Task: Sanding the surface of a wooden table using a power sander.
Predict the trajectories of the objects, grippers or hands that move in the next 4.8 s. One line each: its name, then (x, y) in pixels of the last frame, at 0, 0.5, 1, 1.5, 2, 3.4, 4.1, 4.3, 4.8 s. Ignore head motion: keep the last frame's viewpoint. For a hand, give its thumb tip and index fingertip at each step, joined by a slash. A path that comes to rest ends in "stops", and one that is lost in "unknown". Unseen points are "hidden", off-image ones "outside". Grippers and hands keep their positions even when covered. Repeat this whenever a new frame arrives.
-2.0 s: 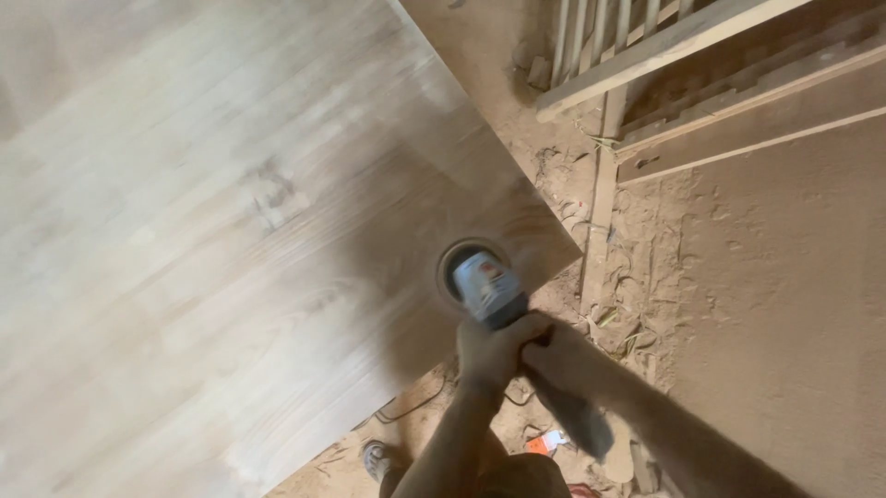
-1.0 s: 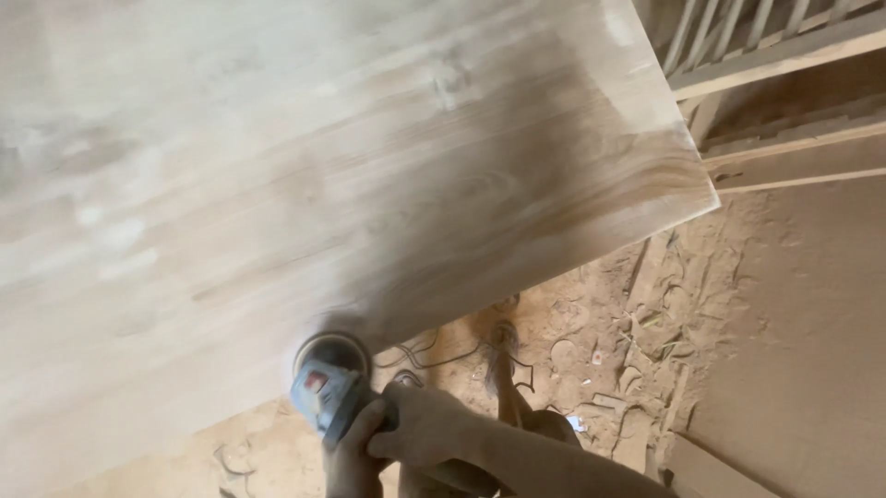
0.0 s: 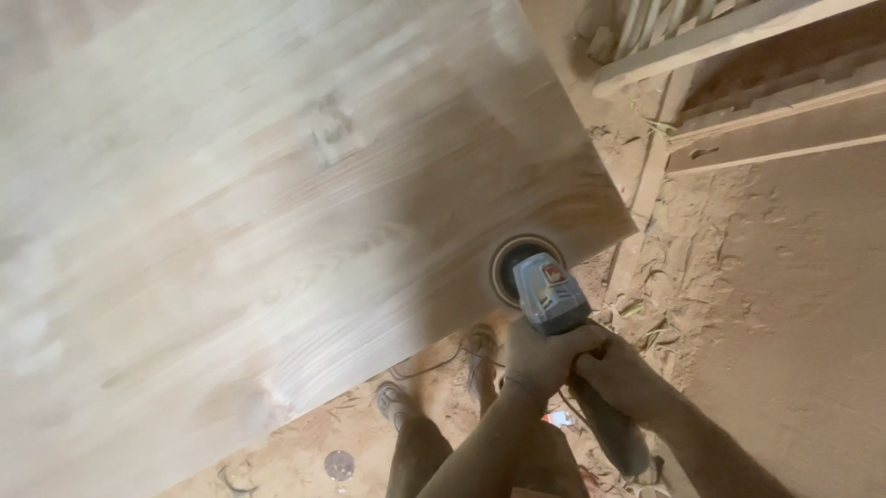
blue-gray corded power sander: (558, 314) (676, 261) (468, 302) (180, 442) (368, 352) (362, 271) (146, 386) (244, 342) (423, 273)
left hand: (593, 331)/(586, 322) (714, 292)/(676, 286) (494, 331)/(483, 323) (226, 433)/(235, 420) (388, 352)/(386, 347) (395, 292)/(389, 297) (174, 385)/(180, 373) (261, 343)/(264, 337) (439, 281)/(433, 284)
right hand: (583, 365)/(569, 349) (664, 313)/(648, 324) (495, 339)/(489, 343) (210, 465)/(226, 444) (404, 385)/(397, 371) (393, 303)/(396, 309) (162, 422)/(180, 410) (278, 371)/(282, 359) (453, 309)/(452, 310)

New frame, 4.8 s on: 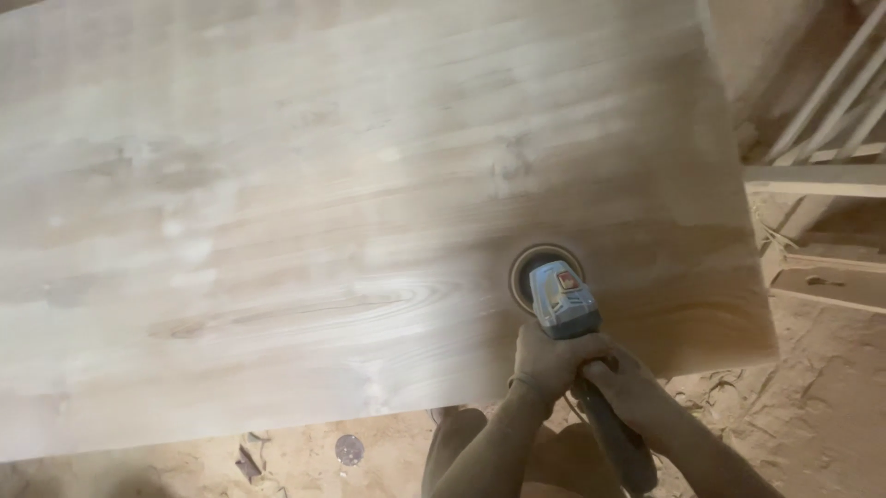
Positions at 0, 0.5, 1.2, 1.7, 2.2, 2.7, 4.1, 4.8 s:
blue-gray corded power sander: (572, 320) (777, 301) (480, 307) (523, 333) (708, 327) (482, 337) (734, 307) (574, 257)
left hand: (601, 340)/(589, 338) (821, 344)/(764, 331) (505, 341)/(494, 328) (548, 353)/(544, 349) (733, 368)/(693, 352) (509, 351)/(509, 350) (760, 332)/(726, 321) (602, 271)/(596, 274)
right hand: (587, 364)/(580, 363) (750, 356)/(721, 356) (496, 352)/(493, 357) (543, 379)/(539, 368) (683, 376)/(658, 386) (500, 385)/(492, 368) (694, 353)/(670, 366) (588, 304)/(574, 296)

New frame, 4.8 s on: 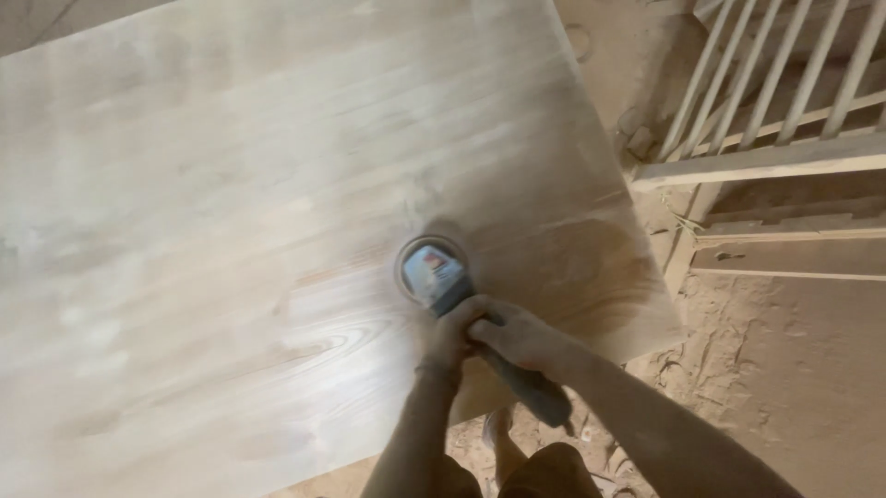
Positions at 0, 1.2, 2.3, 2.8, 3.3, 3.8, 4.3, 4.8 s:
blue-gray corded power sander: (448, 293) (634, 226) (648, 243) (566, 281) (651, 249) (495, 356) (535, 364) (346, 430)
left hand: (472, 300)/(472, 302) (659, 252)/(624, 259) (681, 264)/(653, 267) (613, 306)/(597, 302) (679, 272)/(652, 279) (529, 395)/(516, 390) (557, 379)/(549, 368) (387, 426)/(390, 415)
right hand: (472, 332)/(462, 327) (632, 258)/(608, 270) (649, 283)/(625, 283) (583, 317)/(568, 328) (644, 288)/(617, 306) (511, 396)/(499, 405) (553, 419)/(544, 409) (389, 459)/(384, 446)

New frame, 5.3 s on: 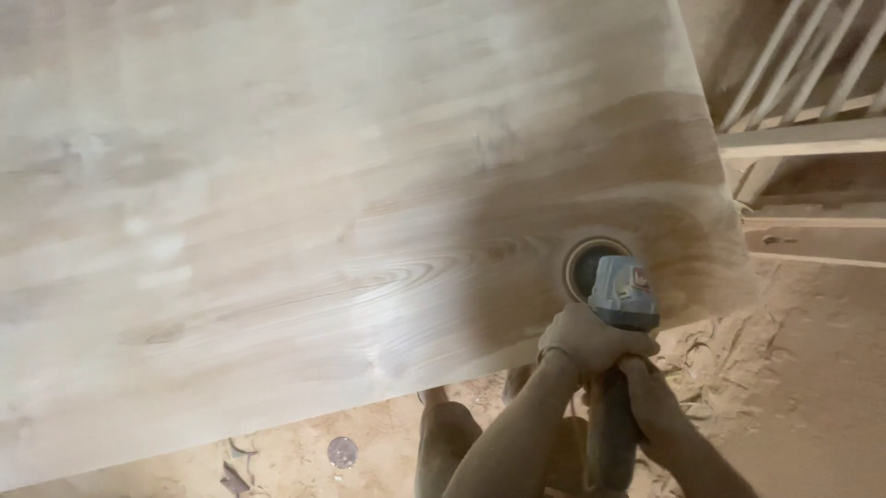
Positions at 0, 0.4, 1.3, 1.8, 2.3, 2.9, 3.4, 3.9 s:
blue-gray corded power sander: (624, 313) (321, 347) (701, 270) (229, 302) (477, 228) (698, 184) (218, 240) (447, 185)
left hand: (634, 331)/(608, 325) (359, 348)/(362, 336) (727, 309)/(670, 297) (269, 300)/(268, 301) (504, 223)/(488, 229) (728, 210)/(680, 212) (256, 244)/(263, 242) (467, 184)/(462, 189)
right hand: (610, 354)/(589, 366) (354, 376)/(356, 360) (701, 305)/(661, 319) (266, 341)/(275, 339) (508, 282)/(495, 277) (684, 230)/(647, 250) (243, 274)/(253, 288) (465, 244)/(458, 252)

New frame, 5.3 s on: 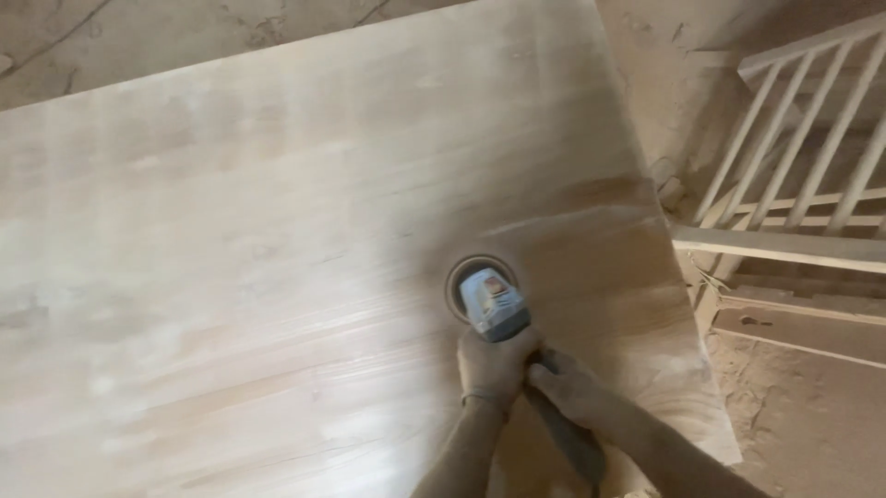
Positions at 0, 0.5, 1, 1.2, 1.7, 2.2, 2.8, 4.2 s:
blue-gray corded power sander: (503, 320) (649, 276) (584, 301) (643, 278) (486, 294) (87, 414) (300, 307) (537, 277)
left hand: (528, 329)/(517, 327) (675, 294)/(635, 297) (625, 311)/(604, 313) (681, 294)/(640, 297) (512, 326)/(483, 331) (131, 400)/(144, 390) (294, 321)/(301, 319) (569, 282)/(559, 287)
right hand: (528, 370)/(516, 367) (636, 330)/(615, 341) (596, 358)/(582, 354) (638, 335)/(620, 348) (500, 339)/(491, 358) (106, 451)/(133, 455) (334, 356)/(340, 360) (561, 335)/(550, 339)

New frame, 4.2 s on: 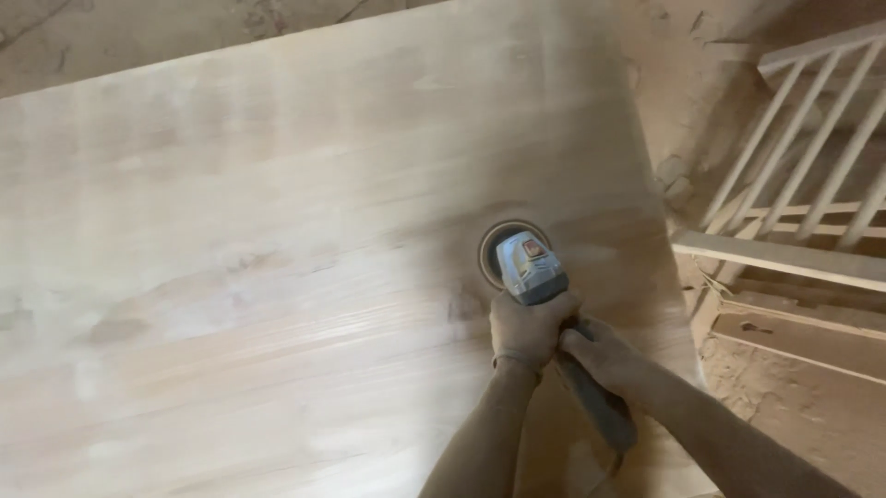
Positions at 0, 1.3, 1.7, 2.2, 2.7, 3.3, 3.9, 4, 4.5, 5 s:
blue-gray corded power sander: (539, 284) (561, 245) (644, 250) (689, 283) (652, 309) (710, 322) (704, 325) (718, 331) (613, 337) (504, 372)
left hand: (569, 295)/(560, 298) (595, 251)/(583, 255) (673, 284)/(622, 277) (729, 315)/(688, 309) (709, 364)/(667, 349) (736, 361)/(680, 350) (747, 352)/(711, 346) (755, 370)/(711, 359) (650, 363)/(628, 355) (550, 405)/(535, 396)
right hand: (563, 342)/(551, 345) (579, 298)/(572, 310) (635, 296)/(608, 318) (670, 338)/(647, 350) (659, 368)/(636, 375) (679, 372)/(653, 384) (674, 382)/(658, 395) (683, 383)/(661, 390) (603, 401)/(590, 408) (518, 428)/(506, 427)

